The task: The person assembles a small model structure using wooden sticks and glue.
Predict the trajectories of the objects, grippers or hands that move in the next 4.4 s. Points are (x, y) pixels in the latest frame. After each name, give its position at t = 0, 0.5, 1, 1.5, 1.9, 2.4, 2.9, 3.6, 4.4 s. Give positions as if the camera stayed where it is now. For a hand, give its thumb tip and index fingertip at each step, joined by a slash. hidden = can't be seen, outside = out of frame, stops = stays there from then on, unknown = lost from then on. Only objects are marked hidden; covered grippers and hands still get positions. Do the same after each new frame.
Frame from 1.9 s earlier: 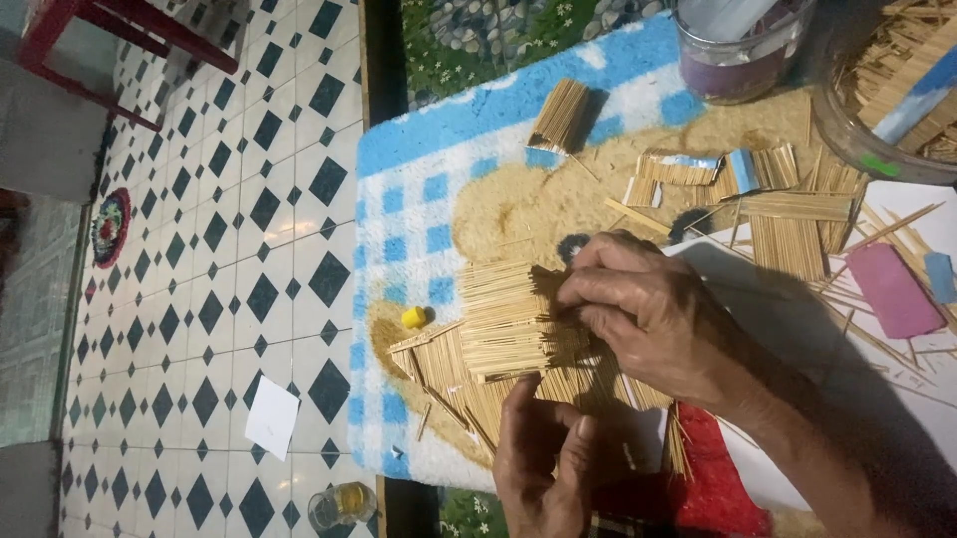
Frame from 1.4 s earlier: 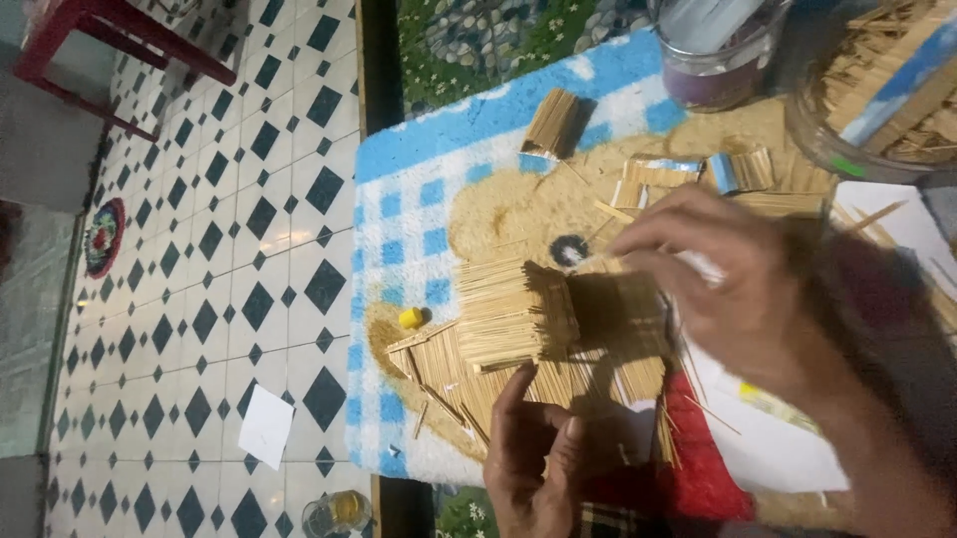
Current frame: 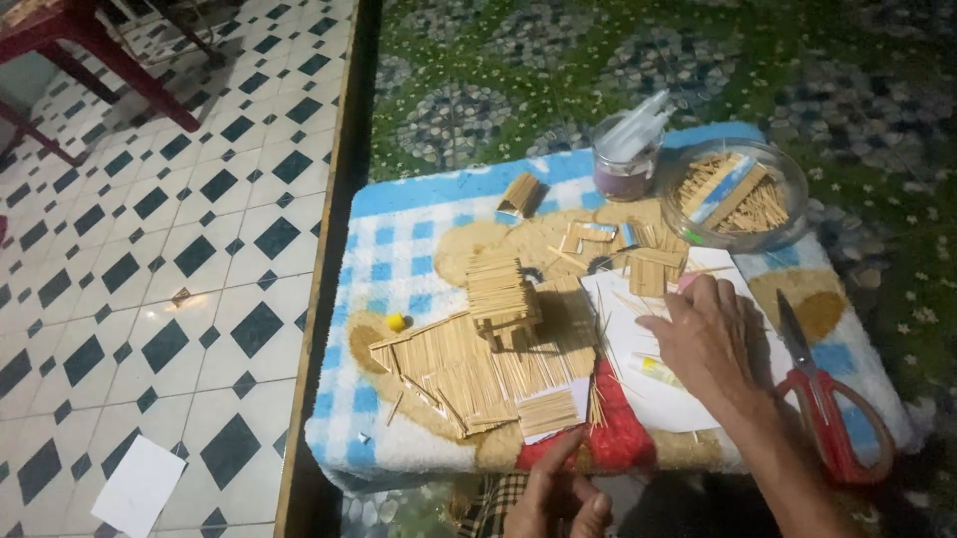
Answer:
thin wooden stick: hidden hidden (668, 303) (678, 288) (680, 301) (667, 327) (662, 338) (619, 320) (540, 292)
thin wooden stick: hidden hidden hidden hidden (668, 315) (660, 337) (644, 360) (596, 415) (568, 417)
thin wooden stick: hidden hidden hidden hidden hidden hidden hidden (592, 416) (564, 417)
left hand: (608, 493)/(582, 438) (609, 493)/(585, 437) (619, 405)/(617, 365) (681, 323)/(687, 329) (673, 334)/(678, 346) (657, 352)/(659, 362) (643, 373)/(646, 378) (591, 427)/(590, 441) (561, 429)/(565, 441)
right hand: (645, 322)/(666, 300) (656, 309)/(667, 322) (694, 299)/(686, 293) (688, 314)/(676, 316) (694, 321)/(682, 300) (680, 321)/(677, 309) (683, 326)/(684, 316) (634, 321)/(633, 312) (547, 305)/(546, 301)

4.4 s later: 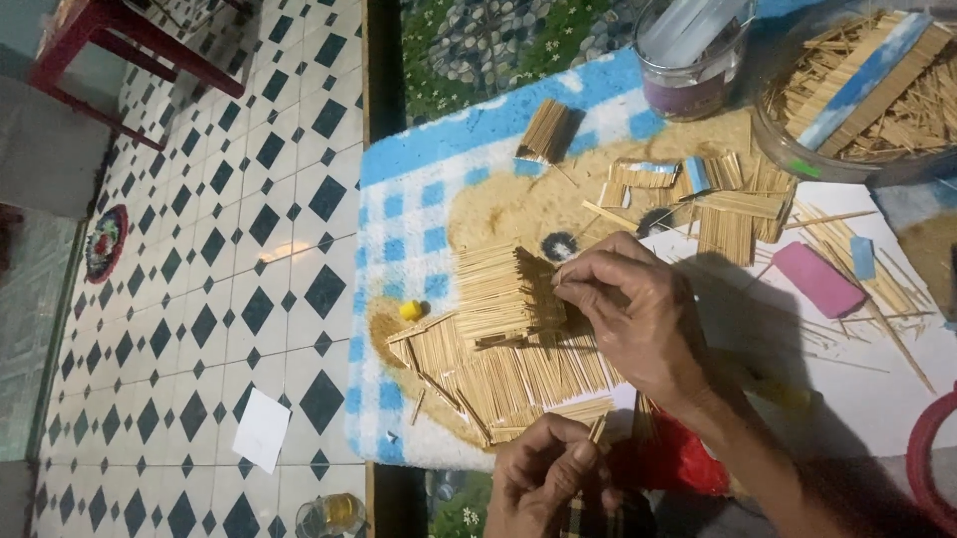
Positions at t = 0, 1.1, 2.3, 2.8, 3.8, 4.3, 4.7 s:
thin wooden stick: (555, 275) (546, 290) (539, 295) (540, 293) hidden hidden hidden
thin wooden stick: (600, 429) (591, 427) (593, 425) (593, 425) (615, 366) (587, 268) (560, 264)
thin wooden stick: (594, 429) (585, 427) (588, 425) (587, 425) (606, 374) (601, 380) (594, 377)
left hand: (589, 446)/(595, 459) (585, 444)/(587, 456) (584, 442)/(586, 457) (584, 441)/(590, 454) (608, 386)/(614, 399) (597, 396)/(606, 409) (586, 392)/(596, 405)
right hand: (566, 290)/(562, 288) (567, 296)/(557, 290) (568, 297)/(556, 297) (574, 297)/(558, 290) (621, 362)/(620, 365) (602, 275)/(598, 263) (564, 265)/(560, 262)

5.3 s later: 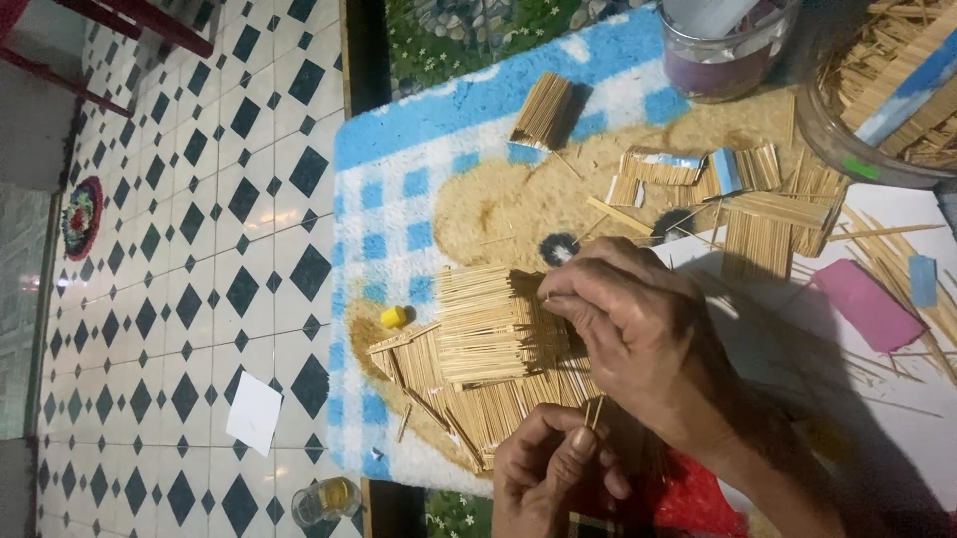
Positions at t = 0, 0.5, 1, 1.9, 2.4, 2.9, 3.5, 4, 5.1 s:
thin wooden stick: (541, 302) (535, 307) (530, 312) (527, 319) hidden hidden hidden hidden hidden
thin wooden stick: (594, 412) (592, 414) (590, 415) (592, 417) (595, 417) (644, 421) (641, 401) (612, 324) (547, 292)
left hand: (585, 432)/(596, 443) (587, 434)/(595, 442) (582, 434)/(594, 445) (587, 435)/(595, 443) (590, 438)/(599, 444) (638, 446)/(644, 461) (620, 429)/(627, 441) (604, 426)/(619, 430) (585, 424)/(603, 429)
right hand: (560, 298)/(555, 293) (558, 308)/(546, 303) (561, 314)/(544, 304) (567, 325)/(543, 311) (639, 343)/(634, 343) (652, 448)/(655, 456) (657, 386)/(655, 397) (636, 313)/(633, 296) (558, 299)/(557, 291)

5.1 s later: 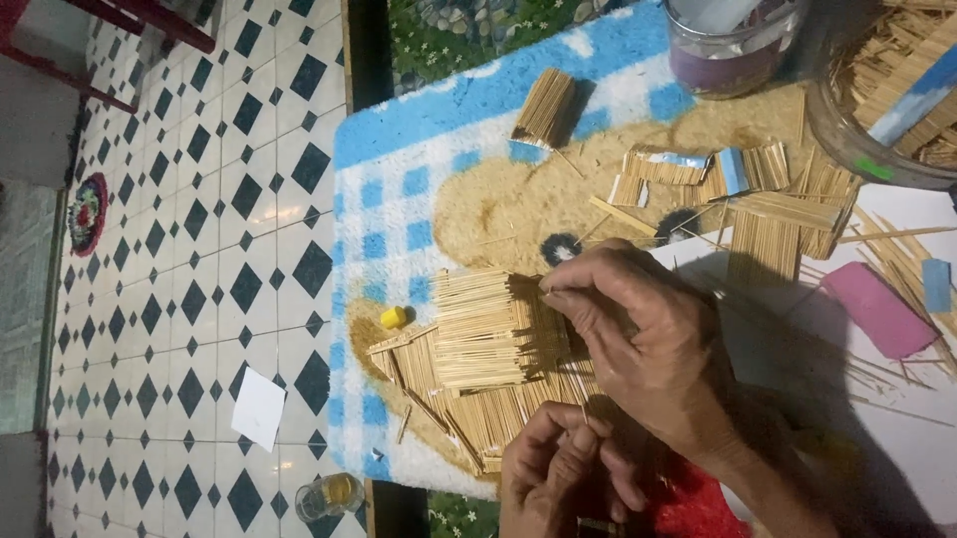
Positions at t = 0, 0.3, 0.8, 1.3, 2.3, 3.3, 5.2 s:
thin wooden stick: (543, 294) (535, 301) (537, 307) (528, 312) (527, 320) hidden hidden
right hand: (555, 301)/(554, 293) (550, 304)/(549, 300) (553, 310)/(553, 307) (549, 316)/(547, 313) (554, 327)/(542, 319) (574, 315)/(552, 308) (756, 283)/(707, 262)

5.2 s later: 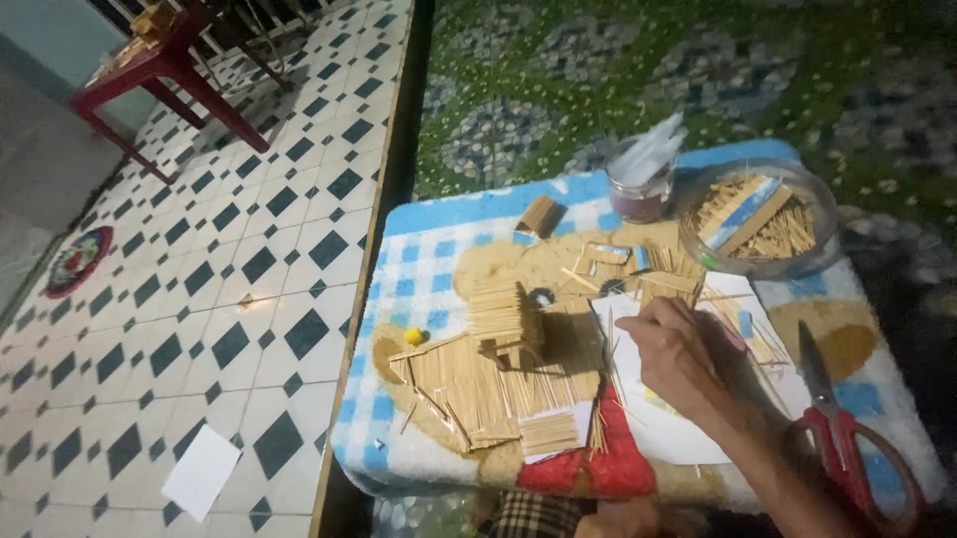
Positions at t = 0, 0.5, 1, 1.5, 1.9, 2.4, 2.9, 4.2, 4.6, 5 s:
small bunch of wooden sticks: hidden hidden hidden hidden hidden (609, 407) (570, 468) (553, 466) (561, 473) (566, 479)
right hand: (647, 341)/(620, 325) (616, 327)/(604, 318) (642, 329)/(638, 324) (622, 329)/(641, 339) (648, 323)/(645, 336) (625, 413)/(619, 399) (576, 495)/(578, 503) (705, 356)/(709, 340) (704, 340)/(712, 341) (725, 344)/(730, 352)

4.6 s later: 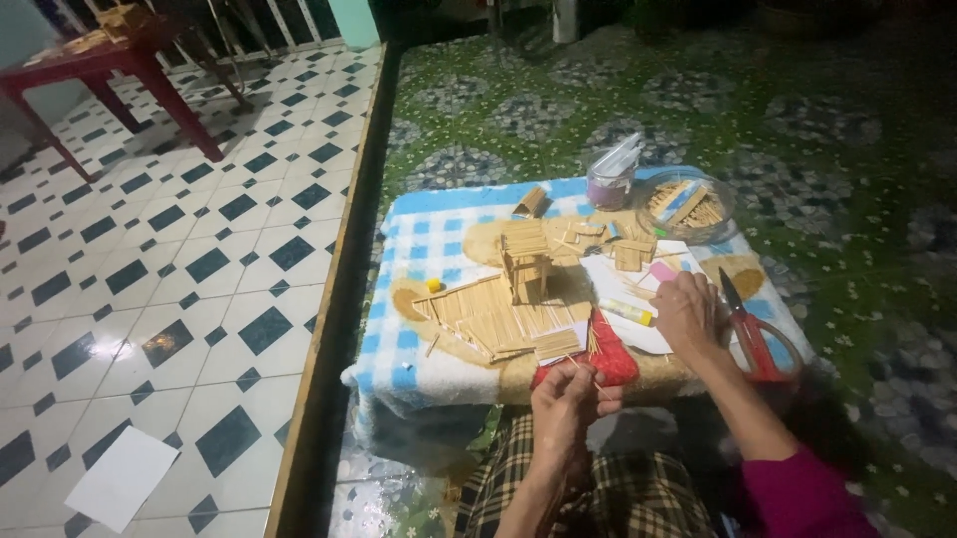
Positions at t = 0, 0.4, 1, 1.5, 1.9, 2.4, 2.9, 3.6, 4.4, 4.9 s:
small bunch of wooden sticks: (580, 368) (584, 372) (574, 376) (573, 373) (595, 390) (622, 472) (597, 482) (594, 376) (613, 252) (641, 262)
bunch of long wooden sticks: hidden hidden hidden (663, 285) (633, 408) (630, 500) (608, 511) (606, 397) (633, 269) (648, 267)
left hand: (585, 369)/(590, 371) (590, 376)/(595, 380) (582, 381)/(584, 390) (582, 382)/(588, 379) (597, 396)/(606, 395) (619, 483)/(629, 473) (606, 496)/(612, 492) (601, 378)/(610, 369) (624, 252)/(625, 246) (658, 271)/(658, 264)
right hand: (657, 298)/(662, 299) (672, 300)/(674, 308) (648, 317)/(662, 309) (666, 300)/(662, 297) (643, 408)/(638, 414) (637, 512)/(634, 513) outside (637, 398)/(632, 395) (644, 297)/(654, 272) (673, 283)/(677, 261)

